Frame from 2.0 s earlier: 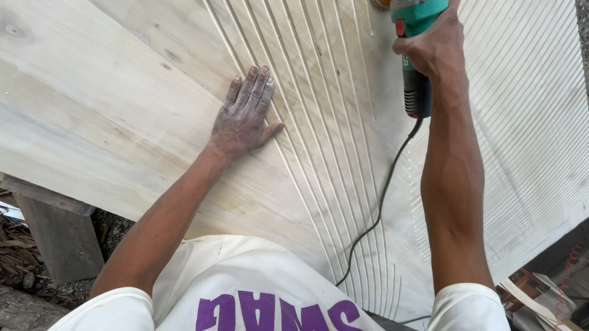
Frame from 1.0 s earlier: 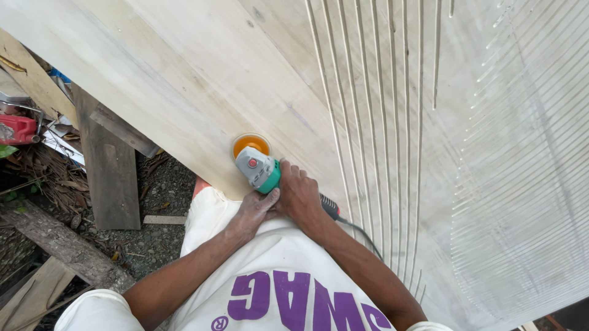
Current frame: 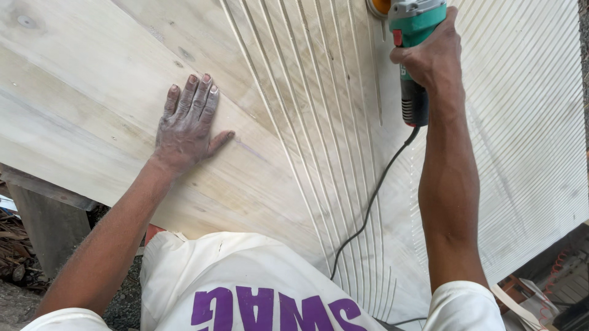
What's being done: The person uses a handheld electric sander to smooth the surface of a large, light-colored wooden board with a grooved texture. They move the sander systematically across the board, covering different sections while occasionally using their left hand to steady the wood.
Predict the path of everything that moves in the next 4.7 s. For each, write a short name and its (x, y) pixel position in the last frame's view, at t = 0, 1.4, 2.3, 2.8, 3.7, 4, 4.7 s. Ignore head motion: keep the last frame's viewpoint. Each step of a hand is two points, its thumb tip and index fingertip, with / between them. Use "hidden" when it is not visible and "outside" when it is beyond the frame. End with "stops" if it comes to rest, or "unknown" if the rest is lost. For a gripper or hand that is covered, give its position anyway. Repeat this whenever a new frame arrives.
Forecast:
green and gray corded electric sander with orange disc: (417, 32) (251, 136) (272, 123) (404, 5) (255, 167) (325, 103) outside
left hand: (231, 133)/(211, 86) (257, 157)/(258, 138) (282, 139)/(283, 118) (374, 48)/(370, 47) (164, 142)/(114, 104) (221, 151)/(190, 108) (350, 55)/(321, 7)
right hand: (394, 55)/(432, 16) (237, 163)/(265, 132) (269, 146)/(292, 109) (379, 24)/outside (271, 188)/(268, 151) (327, 123)/(341, 86) outside

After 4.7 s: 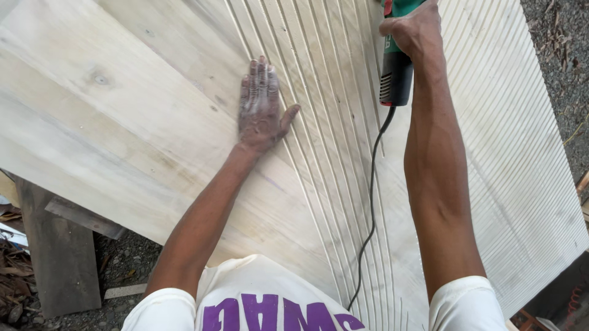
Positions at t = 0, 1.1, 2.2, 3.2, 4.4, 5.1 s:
green and gray corded electric sander with orange disc: (401, 18) (222, 180) (281, 78) (148, 175) outside (159, 200)
left hand: (298, 105)/(266, 66) (230, 192)/(237, 177) (101, 149)/(51, 119) (35, 134)/outside (321, 150)/(303, 108) (170, 205)/(178, 185)
right hand: (381, 33)/(405, 9) (219, 206)/(234, 168) (270, 104)/(295, 67) (163, 191)/(163, 158) (358, 23)/outside (171, 220)/(173, 186)

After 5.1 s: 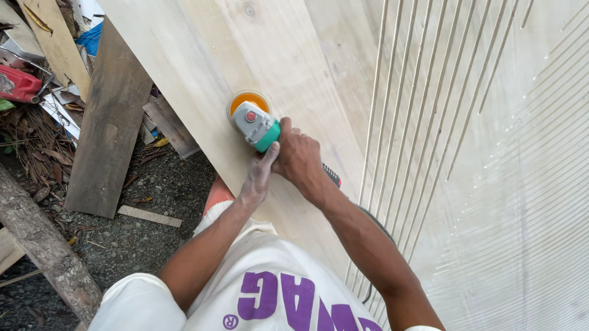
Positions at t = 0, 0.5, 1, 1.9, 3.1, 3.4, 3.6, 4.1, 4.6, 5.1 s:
green and gray corded electric sander with orange disc: (267, 136) (326, 86) (308, 97) (567, 45) outside outside outside (336, 19) (432, 22) (326, 163)
left hand: (278, 143)/(280, 133) (332, 100)/(333, 104) (314, 108)/(316, 103) (297, 77)/(272, 30) outside (433, 44)/outside (425, 88)/(426, 54) outside (362, 117)/(362, 81) (291, 179)/(277, 153)
right hand: (269, 158)/(288, 129) (309, 109)/(345, 87) (301, 121)/(330, 95) (547, 48)/(573, 32) (504, 22)/outside outside outside (341, 44)/(364, 8) (415, 49)/(456, 23) (326, 179)/(345, 163)

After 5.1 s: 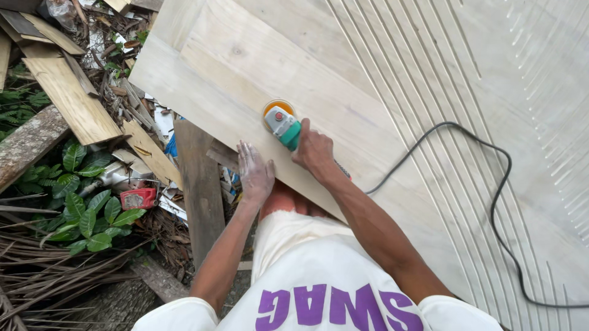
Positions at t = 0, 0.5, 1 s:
green and gray corded electric sander with orange disc: (292, 134) (351, 203) (274, 53)
left hand: (274, 162)/(251, 144) (337, 214)/(338, 214) (277, 60)/(280, 68)
right hand: (299, 148)/(308, 126) (332, 198)/(363, 202) (265, 65)/(293, 60)

